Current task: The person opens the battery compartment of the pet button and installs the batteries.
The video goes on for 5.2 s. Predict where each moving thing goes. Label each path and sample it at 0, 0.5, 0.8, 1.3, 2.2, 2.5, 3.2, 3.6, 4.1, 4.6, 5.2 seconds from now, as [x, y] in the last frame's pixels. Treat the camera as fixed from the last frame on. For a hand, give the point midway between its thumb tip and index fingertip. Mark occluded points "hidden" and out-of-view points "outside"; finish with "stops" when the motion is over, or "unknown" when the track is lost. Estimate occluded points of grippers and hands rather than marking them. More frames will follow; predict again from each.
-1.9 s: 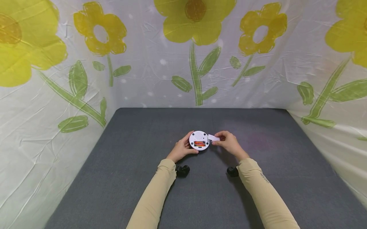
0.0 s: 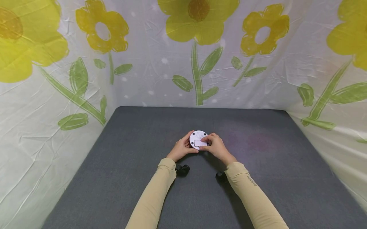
round blue and white pet button: [198, 140] [199, 140] [199, 140] [199, 140] [199, 140] [200, 140] [201, 140] [203, 138] [204, 132] [204, 134] [203, 137]
left hand: [193, 140] [193, 140] [193, 140] [193, 140] [193, 140] [192, 141] [194, 142] [195, 138] [195, 130] [199, 134] [198, 138]
right hand: [197, 145] [197, 145] [197, 146] [198, 141] [201, 139] [201, 139] [204, 138] [206, 134] [208, 130] [204, 134] [204, 138]

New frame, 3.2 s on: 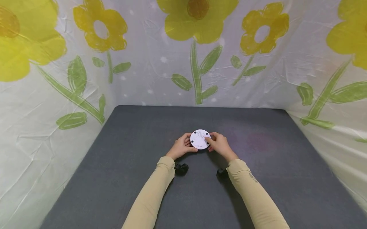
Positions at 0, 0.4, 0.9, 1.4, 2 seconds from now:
round blue and white pet button: [200, 139] [202, 137] [203, 131] [204, 133] [202, 137]
left hand: [193, 142] [194, 138] [194, 130] [198, 134] [197, 137]
right hand: [203, 137] [205, 133] [207, 129] [203, 134] [204, 137]

